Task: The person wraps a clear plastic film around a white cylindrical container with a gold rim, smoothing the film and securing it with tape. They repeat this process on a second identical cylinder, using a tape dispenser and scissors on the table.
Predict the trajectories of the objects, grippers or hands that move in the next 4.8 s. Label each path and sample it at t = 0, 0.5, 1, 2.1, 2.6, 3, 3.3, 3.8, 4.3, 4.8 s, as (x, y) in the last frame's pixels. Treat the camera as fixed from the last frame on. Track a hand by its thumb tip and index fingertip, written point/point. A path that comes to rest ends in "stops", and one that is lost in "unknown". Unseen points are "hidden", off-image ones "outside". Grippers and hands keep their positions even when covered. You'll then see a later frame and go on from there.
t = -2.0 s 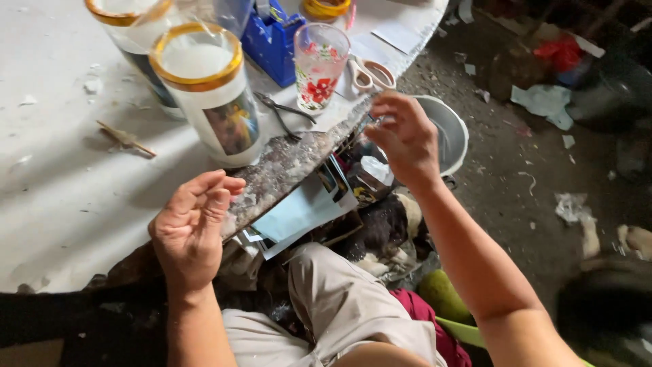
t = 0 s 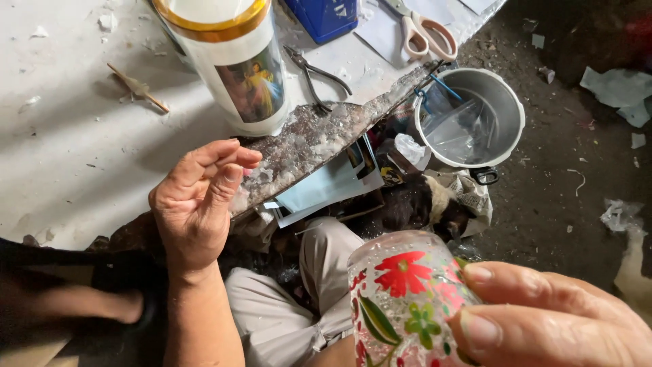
left hand: (235, 170)/(233, 147) (234, 165)/(234, 143) (233, 170)/(231, 146) (232, 171)/(231, 151) (222, 170)/(211, 136) (232, 100)/(132, 38) (253, 91)/(151, 0) (258, 115)/(170, 30) (249, 94)/outside (266, 121)/(202, 59)

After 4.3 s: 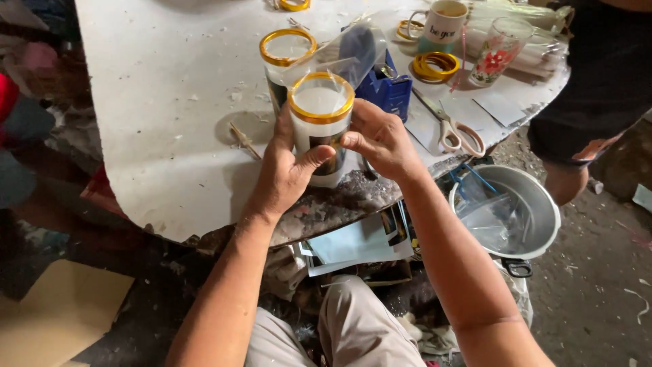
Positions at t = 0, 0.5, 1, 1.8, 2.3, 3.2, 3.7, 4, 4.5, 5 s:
gold-rimmed white candle jar in clear plastic wrap: (322, 126) (323, 127) (307, 173) (268, 267) (319, 213) (322, 220) (354, 229) (354, 344) (362, 335) (373, 319)
left hand: (338, 151)/(297, 91) (340, 171)/(309, 127) (321, 161)/(284, 116) (326, 294)/(274, 223) (363, 297)/(312, 232) (384, 311)/(390, 300) (406, 359)/(409, 345) outside (370, 303)/(371, 312) (380, 300)/(382, 294)
right hand: (333, 139)/(328, 99) (339, 161)/(334, 125) (333, 248)/(350, 164) (290, 316)/(312, 251) (328, 301)/(350, 194) (344, 280)/(364, 218) (365, 296)/(388, 243) (340, 344)/(331, 290) (404, 341)/(395, 315) (382, 323)/(386, 327)

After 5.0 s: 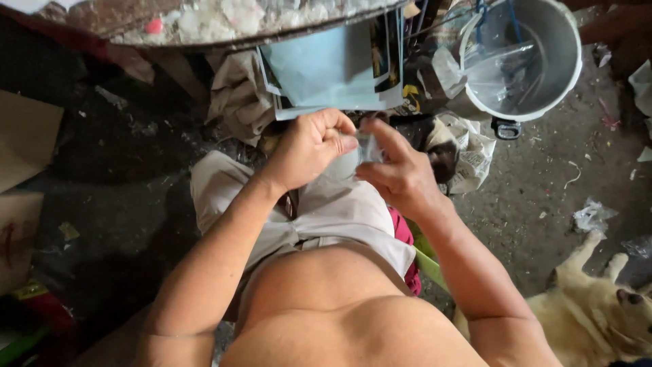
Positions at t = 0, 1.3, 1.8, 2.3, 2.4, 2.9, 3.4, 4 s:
gold-rimmed white candle jar in clear plastic wrap: (344, 163) (347, 165) (332, 168) (300, 127) (285, 126) (305, 135) (356, 157) (349, 154)
left hand: (357, 141)/(360, 135) (361, 168)/(363, 147) (365, 171)/(367, 137) (233, 85)/(235, 100) (212, 86)/(226, 95) (245, 92)/(257, 103) (375, 145)/(366, 141) (357, 162)/(349, 139)
right hand: (355, 167)/(359, 172) (353, 143)/(356, 154) (351, 145)/(355, 152) (387, 107)/(381, 103) (380, 112)/(371, 109) (366, 138)/(366, 135) (364, 148)/(367, 139) (367, 149)/(356, 144)

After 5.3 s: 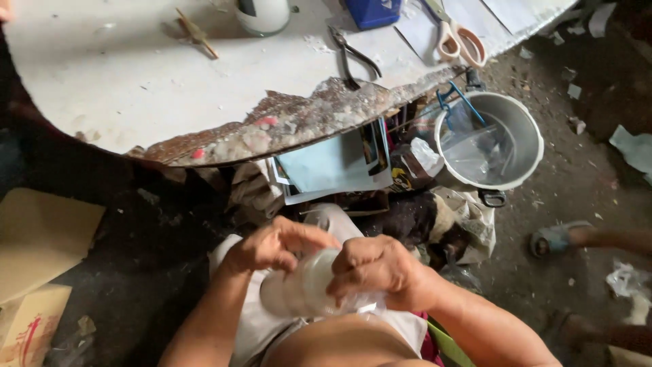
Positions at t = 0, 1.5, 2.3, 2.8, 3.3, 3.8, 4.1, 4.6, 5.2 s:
gold-rimmed white candle jar in clear plastic wrap: (308, 285) (268, 334) (291, 292) (313, 264) (315, 254) (303, 270) (293, 289) (276, 283) (282, 274)
left hand: (295, 269)/(331, 247) (275, 344)/(320, 317) (300, 314)/(312, 249) (309, 296)/(303, 236) (320, 292)/(313, 225) (321, 301)/(297, 242) (313, 313)/(298, 268) (286, 293)/(275, 262) (304, 295)/(283, 245)
right hand: (340, 297)/(328, 294) (289, 318)/(283, 318) (301, 251)/(306, 260) (308, 240)/(308, 244) (312, 225)/(315, 231) (292, 215)/(295, 225) (265, 242)/(267, 241) outside outside

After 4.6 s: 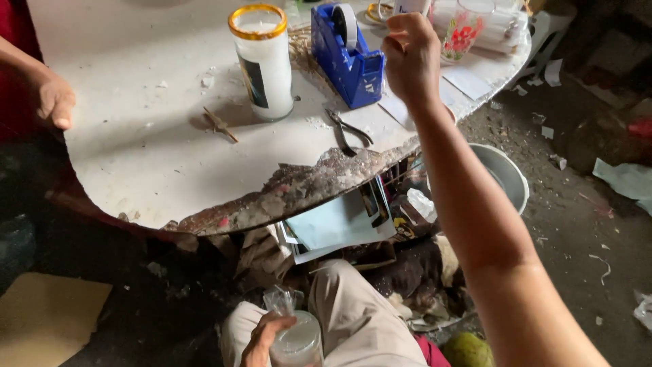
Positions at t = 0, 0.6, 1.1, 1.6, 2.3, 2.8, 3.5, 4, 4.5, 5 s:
gold-rimmed white candle jar in clear plastic wrap: (296, 344) (302, 334) (313, 334) (312, 334) (307, 365) (306, 352) (303, 350) (258, 214) (270, 140) (272, 147)
scissors with pale pink handles: (424, 112) (424, 112) (424, 112) (424, 112) (424, 112) (424, 112) (424, 112) (424, 112) (429, 103) (408, 116)
left hand: (306, 354)/(293, 321) (326, 353)/(300, 303) (323, 354)/(307, 299) (322, 361)/(308, 300) (283, 339)/(307, 314) outside/(286, 315) outside/(289, 313) (296, 248)/(227, 186) (268, 134)/(231, 84) (235, 137)/(245, 84)
right hand: (388, 43)/(386, 31) (407, 80)/(415, 50) (373, 72)/(372, 50) (377, 154)/(369, 149) (297, 334)/(266, 320) (337, 320)/(325, 307) (321, 336)/(319, 330) (427, 114)/(433, 107) (435, 111)/(437, 99) (427, 153)/(416, 107)

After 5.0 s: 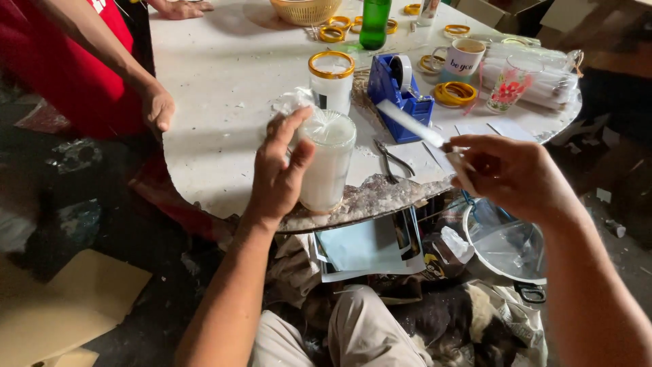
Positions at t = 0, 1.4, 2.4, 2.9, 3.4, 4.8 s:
gold-rimmed white candle jar in clear plastic wrap: (326, 161) (323, 161) (338, 147) (337, 148) (335, 153) (342, 166)
scissors with pale pink handles: (438, 145) (476, 93) (458, 155) stops
left hand: (303, 147)/(312, 112) (316, 153)/(301, 113) (359, 151)/(332, 119) (370, 151)/(335, 123) (358, 146)/(337, 122) (359, 170)/(338, 134)
right hand: (456, 186)/(450, 145) (471, 122)/(478, 98) (412, 86)/(420, 70) (426, 116)/(432, 92) (431, 120)/(418, 96) (344, 115)/(350, 95)

